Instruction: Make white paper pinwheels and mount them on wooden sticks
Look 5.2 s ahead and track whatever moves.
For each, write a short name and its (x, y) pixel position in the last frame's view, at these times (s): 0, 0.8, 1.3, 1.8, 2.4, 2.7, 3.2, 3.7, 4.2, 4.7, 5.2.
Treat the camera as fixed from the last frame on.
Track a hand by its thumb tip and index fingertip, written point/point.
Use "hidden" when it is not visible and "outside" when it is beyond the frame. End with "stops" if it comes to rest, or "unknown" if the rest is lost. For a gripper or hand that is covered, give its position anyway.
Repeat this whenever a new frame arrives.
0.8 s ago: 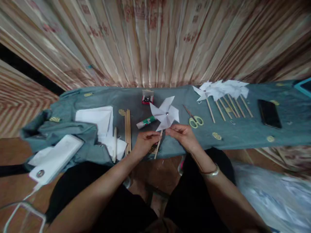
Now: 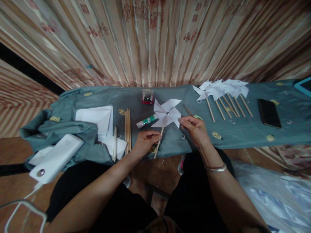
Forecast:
right hand: (179, 121)/(179, 122) (169, 128)/(171, 133) (182, 120)/(180, 129) (181, 119)/(181, 119) (179, 122)/(180, 122) (176, 124)/(177, 127) (169, 129)/(172, 134) (168, 128)/(170, 136) (176, 121)/(176, 118) (175, 123)/(176, 123) (172, 127)/(172, 130)

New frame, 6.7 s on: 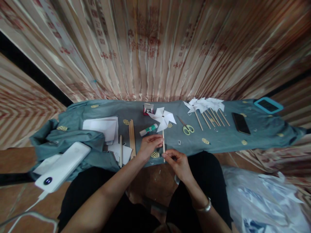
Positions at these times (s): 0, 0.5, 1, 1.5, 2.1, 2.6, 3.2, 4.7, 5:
white paper pinwheel on a wooden stick: (163, 120) (193, 106) (193, 108) stops
left hand: (166, 139)/(164, 137) (164, 141)/(162, 139) (162, 142)/(162, 140) (162, 142)/(162, 141) (162, 142)/(162, 140) (162, 141)/(162, 140) (162, 143)/(162, 141) (137, 157)/(132, 165) (105, 130)/(106, 136)
right hand: (162, 154)/(163, 157) (196, 128)/(197, 131) (198, 127)/(200, 128) (197, 126)/(200, 128) (198, 122)/(202, 125) (199, 123)/(202, 125) (197, 123)/(201, 125) (159, 138)/(158, 140) (159, 138)/(158, 140)

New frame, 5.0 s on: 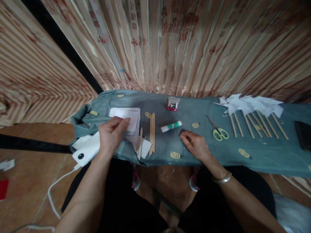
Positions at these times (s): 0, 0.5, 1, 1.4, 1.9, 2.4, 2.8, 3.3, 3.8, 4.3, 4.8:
white square paper sheet: (130, 118) (130, 118) (131, 120) (130, 121) (131, 120) (134, 121) (191, 127) (201, 144) (200, 144) (195, 143) (192, 143)
left hand: (129, 119)/(128, 125) (134, 132)/(133, 123) (130, 128)/(134, 127) (129, 127)/(131, 127) (129, 126)/(130, 127) (131, 121)/(131, 122) (181, 143)/(183, 144) (192, 153)/(195, 154) (185, 152)/(188, 149) (181, 148)/(185, 142) (178, 148)/(182, 140)
right hand: (181, 136)/(180, 138) (181, 136)/(180, 139) (181, 136)/(180, 138) (182, 136)/(181, 138) (182, 136)/(180, 139) (181, 136)/(179, 137) (198, 139)/(196, 127) (200, 157)/(196, 152) (200, 156)/(198, 157) (198, 147)/(197, 148) (195, 143)/(195, 145)

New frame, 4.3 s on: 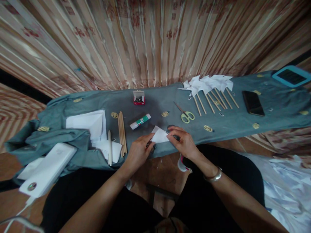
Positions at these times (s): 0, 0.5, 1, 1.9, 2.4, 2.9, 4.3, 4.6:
left hand: (153, 142)/(156, 135) (150, 143)/(153, 133) (150, 143)/(153, 134) (150, 143)/(155, 139) (149, 143)/(154, 138) (149, 143)/(153, 138) (160, 153)/(162, 143) (159, 153)/(162, 142)

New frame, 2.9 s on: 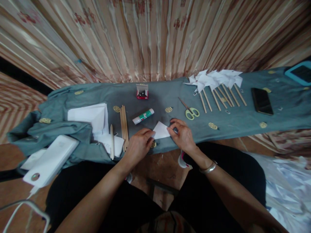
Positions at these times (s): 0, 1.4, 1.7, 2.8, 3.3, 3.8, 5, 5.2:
white square paper sheet: (160, 131) (160, 130) (161, 130) (160, 130) (160, 131) (164, 131) (163, 134) (163, 139)
left hand: (152, 138)/(155, 134) (162, 149)/(165, 139) (161, 149)/(164, 138) (141, 157)/(151, 143) (144, 158)/(151, 144) (154, 157)/(154, 142) (157, 145)/(159, 144) (157, 149)/(160, 148)
right hand: (168, 128)/(170, 131) (168, 128)/(169, 130) (166, 134)/(168, 128) (177, 132)/(170, 127) (174, 131)/(169, 129) (175, 132)/(176, 132) (174, 142)/(167, 136) (173, 145)/(168, 139)

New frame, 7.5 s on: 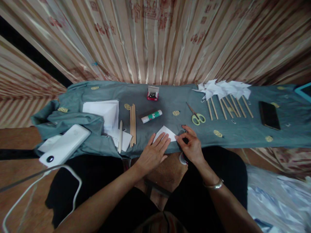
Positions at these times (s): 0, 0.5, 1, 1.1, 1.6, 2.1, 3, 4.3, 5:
left hand: (166, 154)/(171, 141) (167, 154)/(170, 140) (167, 155)/(170, 140) (167, 155)/(170, 140) (168, 156)/(170, 140) (167, 156)/(170, 140) (167, 156)/(170, 140) (151, 158)/(154, 143) (151, 158)/(153, 144)
right hand: (176, 136)/(178, 140) (176, 137)/(178, 140) (176, 136)/(178, 140) (176, 136)/(178, 140) (174, 137)/(178, 140) (172, 138)/(178, 139) (181, 137)/(183, 138) (176, 150)/(169, 141) (184, 149)/(178, 141)

